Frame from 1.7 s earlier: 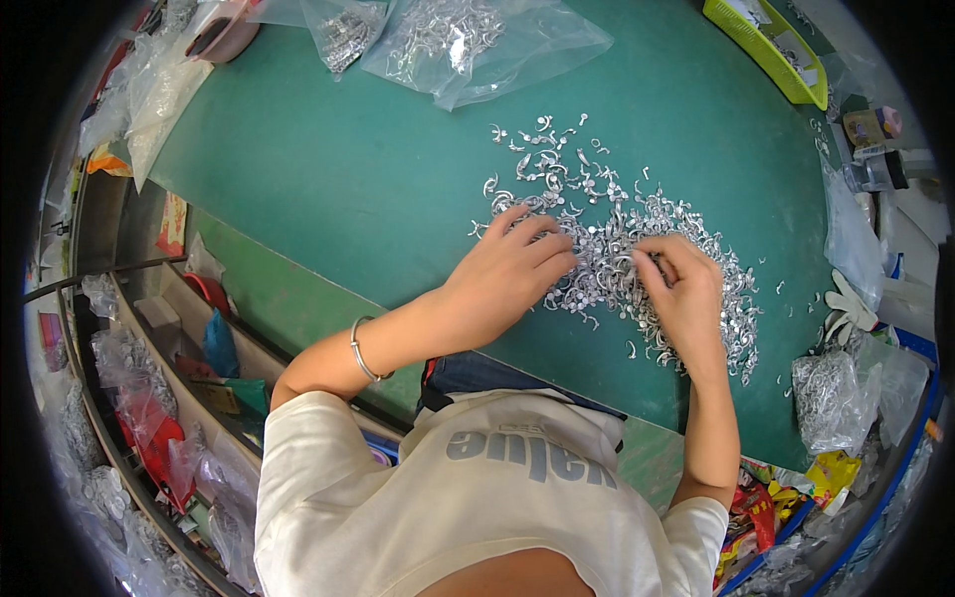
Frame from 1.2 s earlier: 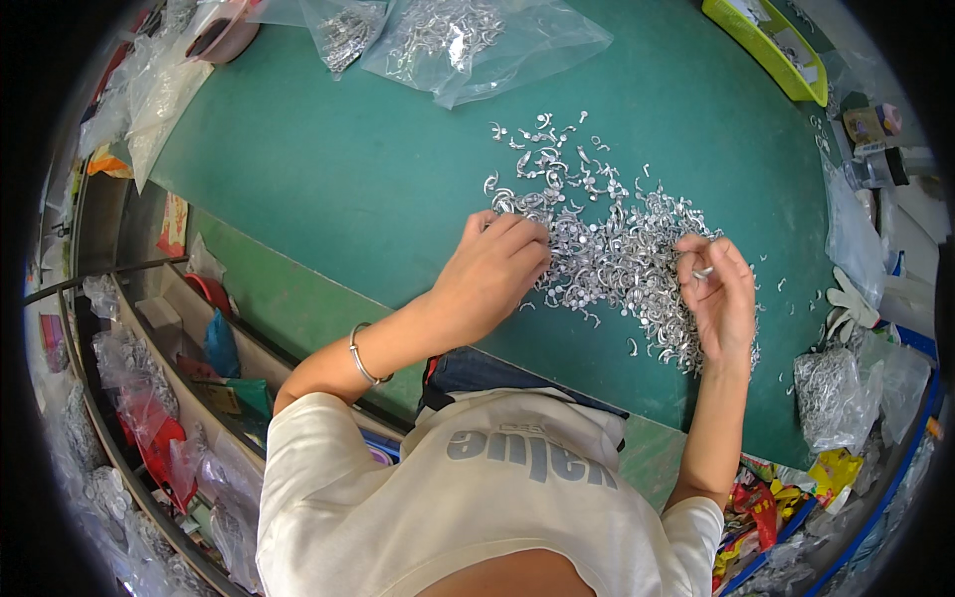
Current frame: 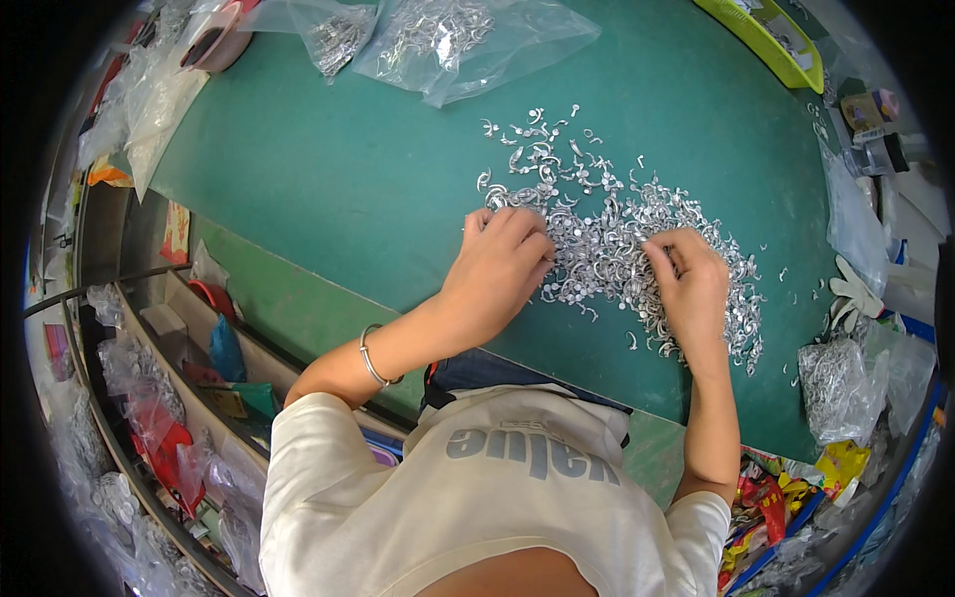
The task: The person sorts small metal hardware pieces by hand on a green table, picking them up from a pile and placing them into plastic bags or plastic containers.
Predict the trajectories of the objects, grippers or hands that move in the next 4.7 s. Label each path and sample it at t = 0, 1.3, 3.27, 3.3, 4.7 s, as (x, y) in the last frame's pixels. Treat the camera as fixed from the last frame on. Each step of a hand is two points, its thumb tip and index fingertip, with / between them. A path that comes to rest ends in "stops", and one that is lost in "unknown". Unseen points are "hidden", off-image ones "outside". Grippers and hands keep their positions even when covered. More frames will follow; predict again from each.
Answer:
left hand: (541, 264)/(552, 253) (564, 258)/(570, 244) (568, 237)/(571, 226) (570, 239)/(571, 226) (599, 287)/(602, 269)
right hand: (648, 248)/(658, 237) (636, 257)/(653, 246) (697, 248)/(690, 248) (714, 247)/(703, 243) (646, 274)/(652, 255)

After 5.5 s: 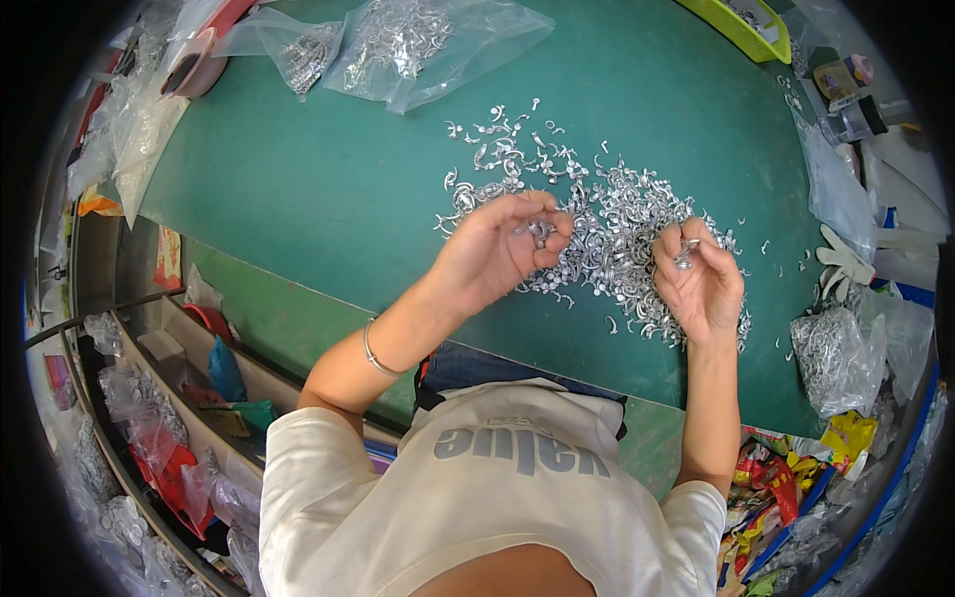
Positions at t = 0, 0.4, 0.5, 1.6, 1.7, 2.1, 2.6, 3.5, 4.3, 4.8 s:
handful of silver metal hooks: (540, 233) (559, 249) (561, 250) (548, 260) (556, 248) (564, 226) (573, 200) (554, 209) (545, 191) (540, 184)
small bunch of silver metal hooks: hidden hidden hidden hidden (655, 251) hidden hidden hidden (680, 222) (675, 221)
left hand: (533, 199)/(560, 211) (532, 177)/(600, 216) (536, 181)/(600, 217) (588, 262)/(594, 278) (599, 255)/(594, 250) (604, 237)/(598, 227) (616, 215)/(609, 210) (592, 178)/(606, 203) (580, 154)/(604, 164) (566, 193)/(574, 181)
right hand: (706, 237)/(693, 239) (630, 243)/(632, 234) (628, 245)/(633, 237) (655, 258)/(657, 248) (668, 250)/(667, 240) (638, 264)/(639, 242) (636, 261)/(644, 247) (634, 233)/(643, 237) (681, 196)/(670, 214) (620, 227)/(627, 218)

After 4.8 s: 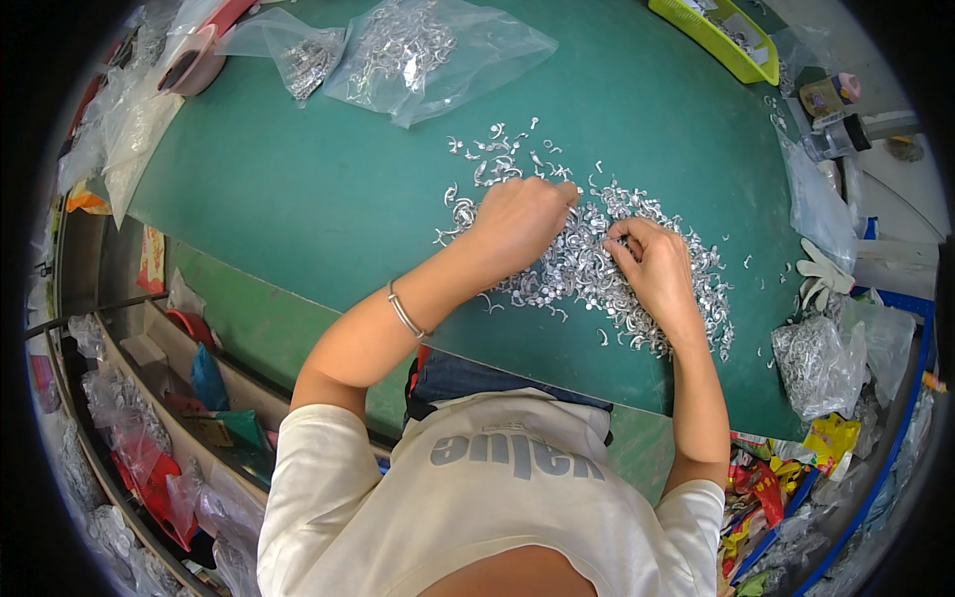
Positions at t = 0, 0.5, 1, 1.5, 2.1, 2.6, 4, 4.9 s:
handful of silver metal hooks: (539, 202) (535, 195) (545, 199) (545, 198) (542, 199) (555, 229) (537, 173) (527, 183)
left hand: (560, 210)/(568, 199) (566, 162)/(577, 179) (574, 166)/(587, 180) (573, 166)/(586, 180) (573, 167)/(585, 178) (586, 180)/(601, 206) (570, 177)/(573, 180) (555, 142)/(565, 157)
right hand: (611, 244)/(618, 235) (671, 204)/(658, 218) (639, 220)/(636, 227) (649, 205)/(629, 199) (617, 239)/(621, 229) (613, 215)/(596, 209) (619, 229)/(623, 223) (659, 199)/(656, 202)

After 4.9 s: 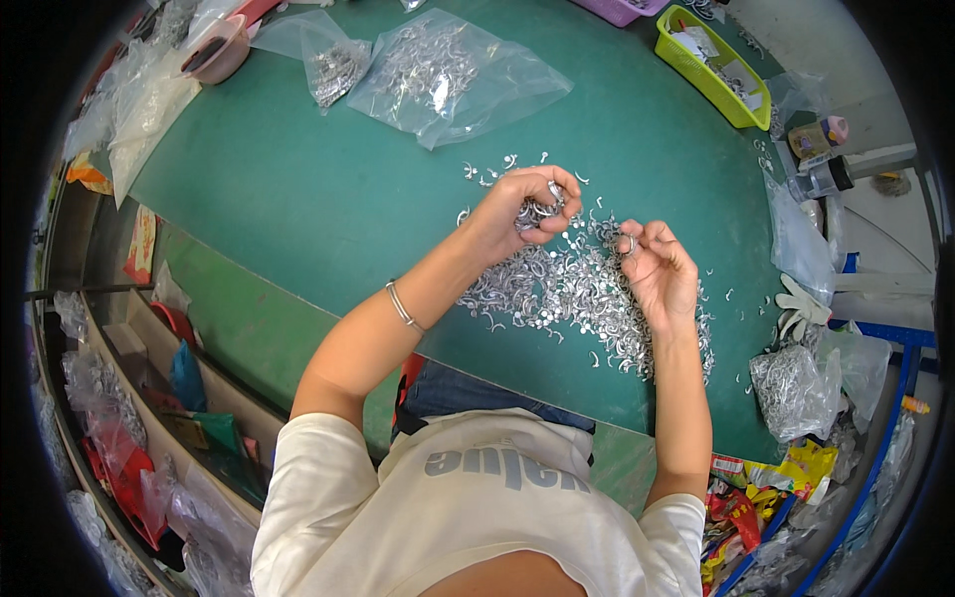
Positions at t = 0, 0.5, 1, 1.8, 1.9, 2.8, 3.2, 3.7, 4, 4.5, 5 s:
large clear plastic bag of metal pieces: (451, 78) (451, 78) (451, 78) (451, 78) (451, 78) (433, 59) (438, 57) (438, 72) stops
pile of small silver metal hooks: (579, 284) (579, 284) (579, 284) (579, 284) (579, 284) (579, 284) (579, 284) (559, 266) (568, 275) stops
handful of silver metal hooks: (536, 212) (529, 202) (542, 211) (491, 130) (478, 96) hidden hidden hidden hidden hidden hidden
left hand: (564, 176)/(573, 191) (550, 162)/(563, 180) (559, 176)/(571, 196) (485, 104)/(495, 103) (472, 67)/(476, 69) (418, 54)/(408, 18) (439, 59)/(449, 34) (511, 275)/(519, 220) (494, 316)/(523, 274) (526, 245)/(541, 219) (511, 265)/(518, 254)
right hand: (652, 234)/(649, 237) (591, 209)/(594, 208) (603, 171)/(600, 161) (570, 284)/(567, 267) (568, 284)/(566, 269) (549, 138)/(551, 106) (509, 132)/(511, 106) (545, 317)/(535, 259) (589, 312)/(585, 287) (627, 289)/(631, 273) (608, 283)/(610, 274)

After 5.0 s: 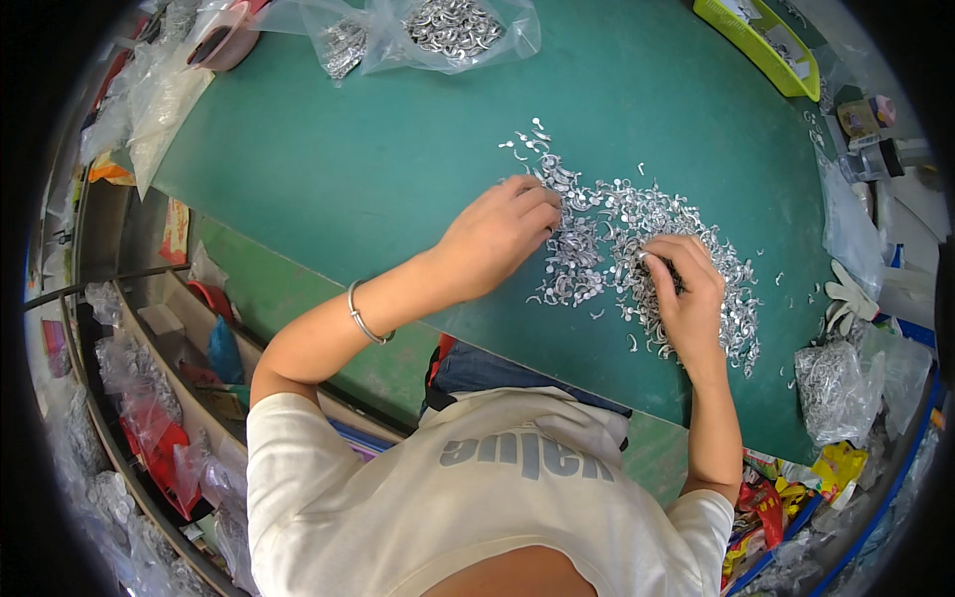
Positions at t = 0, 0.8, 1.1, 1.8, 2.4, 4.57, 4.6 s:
left hand: (543, 236)/(550, 225) (537, 217)/(550, 206) (516, 193)/(531, 172) (514, 229)/(520, 210) (490, 209)/(498, 198) (525, 229)/(518, 212) (526, 230)/(518, 214)
right hand: (650, 259)/(652, 249) (606, 242)/(620, 228) (639, 228)/(635, 235) (661, 235)/(648, 220) (638, 224)/(638, 206) (596, 231)/(593, 218) (586, 230)/(584, 219)

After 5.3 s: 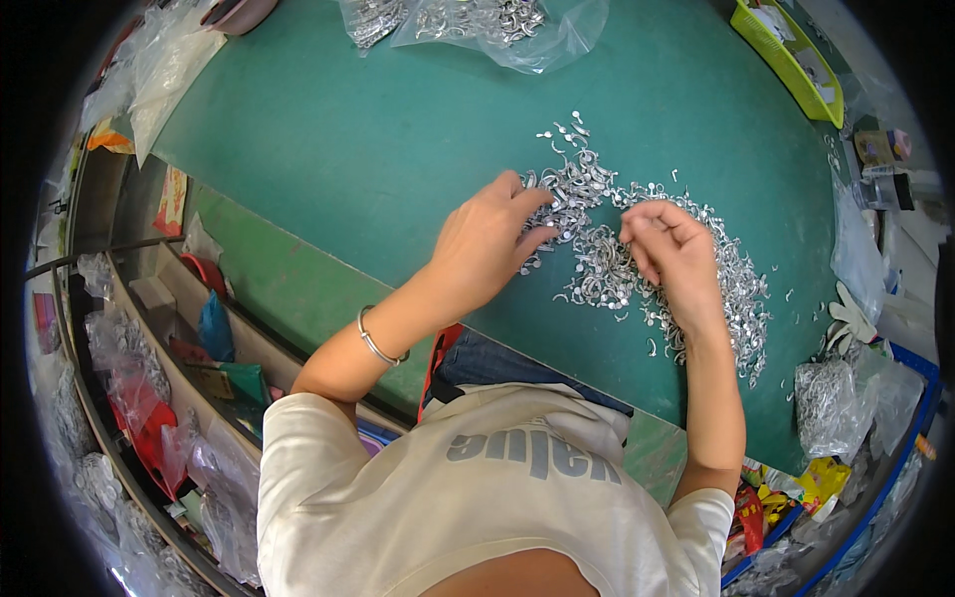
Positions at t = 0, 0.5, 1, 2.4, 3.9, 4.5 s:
small bunch of silver metal hooks: hidden (646, 223) (668, 246) hidden (611, 207) (618, 224)
few silver metal hooks: hidden hidden (550, 241) hidden hidden (481, 187)
left hand: (547, 227)/(545, 204) (552, 226)/(550, 212) (545, 218)/(567, 230) (535, 214)/(532, 195) (505, 188)/(502, 172) (506, 171)/(508, 165)
right hand: (631, 228)/(622, 221) (660, 227)/(662, 243) (672, 218)/(671, 249) (599, 242)/(597, 226) (619, 204)/(599, 186) (615, 217)/(603, 216)

